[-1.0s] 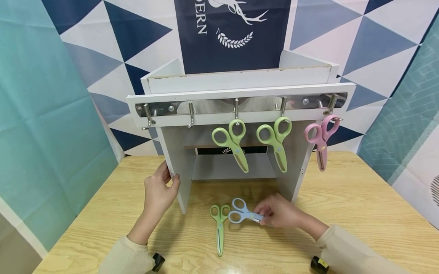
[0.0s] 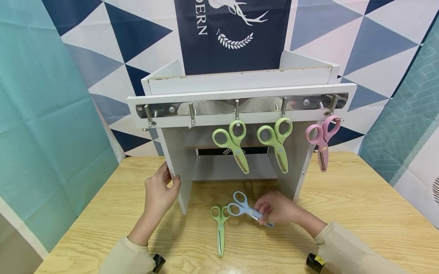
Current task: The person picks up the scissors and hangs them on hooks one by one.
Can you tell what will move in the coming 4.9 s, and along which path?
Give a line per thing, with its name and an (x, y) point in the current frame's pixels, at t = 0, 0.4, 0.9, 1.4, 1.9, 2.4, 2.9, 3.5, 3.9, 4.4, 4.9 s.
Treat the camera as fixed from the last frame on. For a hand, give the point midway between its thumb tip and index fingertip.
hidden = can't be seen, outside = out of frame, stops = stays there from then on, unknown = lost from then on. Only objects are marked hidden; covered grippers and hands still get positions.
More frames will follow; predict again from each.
light blue scissors: (249, 211) (248, 212) (246, 211) (241, 209) (233, 206) (228, 205) (223, 205) (217, 197) (217, 187) (210, 174) (207, 162)
right hand: (264, 221) (264, 222) (261, 221) (257, 219) (249, 216) (244, 216) (239, 217) (235, 209) (235, 199) (227, 187) (224, 176)

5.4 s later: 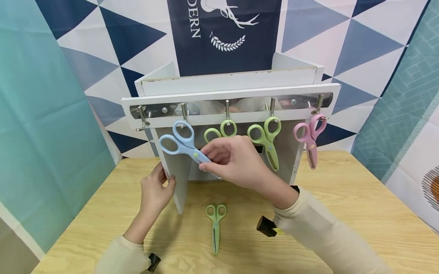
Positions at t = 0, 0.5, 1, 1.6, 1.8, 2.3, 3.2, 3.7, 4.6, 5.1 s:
light green scissors: (216, 225) (216, 225) (216, 225) (216, 225) (216, 225) (215, 226) (227, 231) (230, 231) (234, 231) (236, 227)
right hand: (208, 165) (203, 163) (204, 175) (212, 210) (214, 218) (220, 232) (252, 229) (249, 234) (252, 235) (254, 233)

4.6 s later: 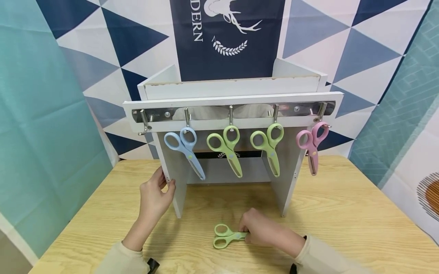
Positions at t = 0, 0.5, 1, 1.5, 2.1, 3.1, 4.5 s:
light green scissors: (234, 236) (236, 232) (235, 223) (231, 218) (224, 211) (216, 200) (178, 173)
right hand: (252, 240) (254, 238) (252, 229) (248, 224) (241, 217) (232, 207) (193, 183)

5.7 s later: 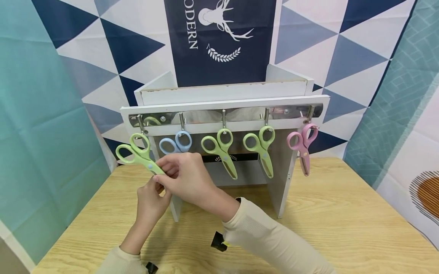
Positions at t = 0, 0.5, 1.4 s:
right hand: (161, 173) (163, 177) (183, 210)

